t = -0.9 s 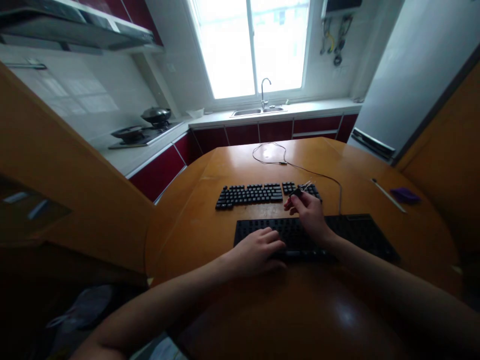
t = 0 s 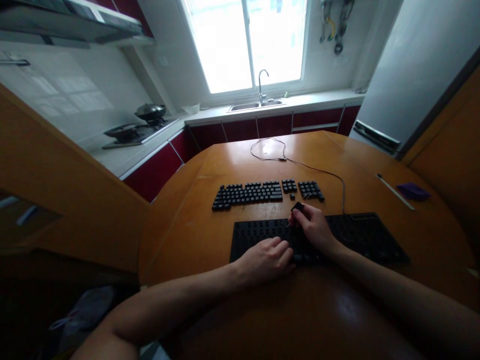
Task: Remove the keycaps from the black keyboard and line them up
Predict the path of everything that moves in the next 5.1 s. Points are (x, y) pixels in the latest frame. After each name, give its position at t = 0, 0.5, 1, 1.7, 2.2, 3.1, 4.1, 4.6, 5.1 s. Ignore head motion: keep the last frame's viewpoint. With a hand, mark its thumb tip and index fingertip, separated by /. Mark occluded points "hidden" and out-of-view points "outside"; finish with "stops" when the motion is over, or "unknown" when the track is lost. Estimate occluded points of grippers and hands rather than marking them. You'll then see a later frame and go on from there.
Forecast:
black spacebar keycap: hidden hidden hidden (272, 259) (271, 254) (251, 208) (245, 207) stops
left hand: (295, 266)/(284, 261) (294, 265)/(284, 261) (295, 265)/(284, 260) (287, 263)/(285, 260) (279, 265)/(288, 254) (247, 211)/(251, 202) (240, 208)/(243, 197) (239, 207)/(242, 197) (239, 204)/(239, 198)

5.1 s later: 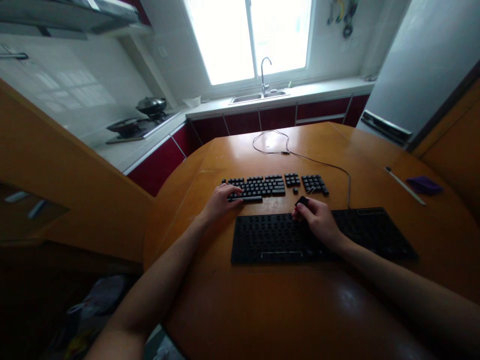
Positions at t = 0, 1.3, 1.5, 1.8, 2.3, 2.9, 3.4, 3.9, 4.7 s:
black wire keycap puller: (302, 202) (316, 234) (316, 238) (314, 236) (306, 231) (312, 235) (306, 225) (316, 218) (319, 201)
small black keycap: (307, 253) hidden hidden hidden (303, 242) (308, 245) (301, 240) (303, 226) (305, 214)
left hand: (241, 198)/(241, 192) (314, 266)/(308, 247) (315, 265)/(308, 249) (315, 265)/(307, 247) (317, 263)/(310, 249) (314, 265)/(303, 239) (314, 263)/(306, 234) (309, 235)/(303, 224) (303, 224)/(312, 219)
right hand: (296, 203)/(295, 212) (319, 248)/(314, 251) (319, 252)/(315, 257) (316, 247)/(311, 252) (311, 241)/(311, 248) (314, 246)/(315, 252) (307, 234)/(310, 242) (313, 223)/(308, 226) (313, 207)/(312, 213)

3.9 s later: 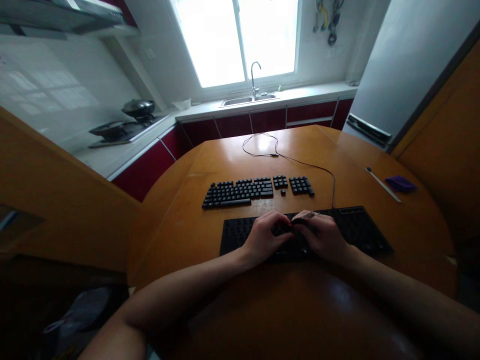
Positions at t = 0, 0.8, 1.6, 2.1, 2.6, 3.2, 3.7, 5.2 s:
black wire keycap puller: (301, 220) (304, 203) (301, 205) (301, 205) (302, 204) (302, 204) (313, 221) (300, 215)
small black keycap: (289, 228) (292, 216) (263, 200) (255, 202) (254, 200) (254, 200) hidden (256, 200)
small black keycap: hidden hidden (306, 251) (306, 251) (306, 251) (306, 251) (306, 251) (298, 234)
left hand: (294, 236)/(289, 226) (289, 226)/(297, 221) (272, 209)/(267, 203) (261, 208)/(257, 199) (256, 205)/(255, 200) (256, 203)/(253, 198) (274, 210)/(276, 206) (308, 249)/(301, 239)
right hand: (298, 225)/(293, 228) (298, 209)/(297, 215) (296, 208)/(298, 219) (297, 207)/(299, 217) (298, 206)/(299, 217) (298, 206)/(299, 217) (313, 235)/(320, 243) (299, 224)/(304, 232)

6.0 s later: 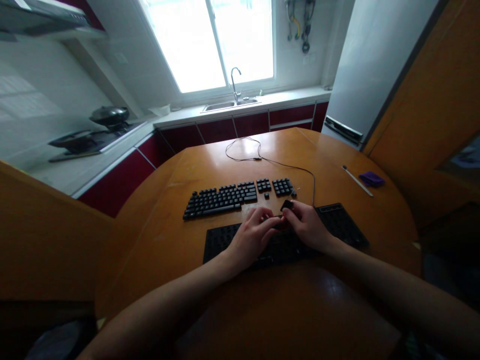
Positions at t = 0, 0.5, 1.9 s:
small black keycap: (277, 220) (279, 234) (244, 205)
left hand: (274, 230)/(282, 224) (281, 242)/(285, 234) (249, 211)/(245, 206)

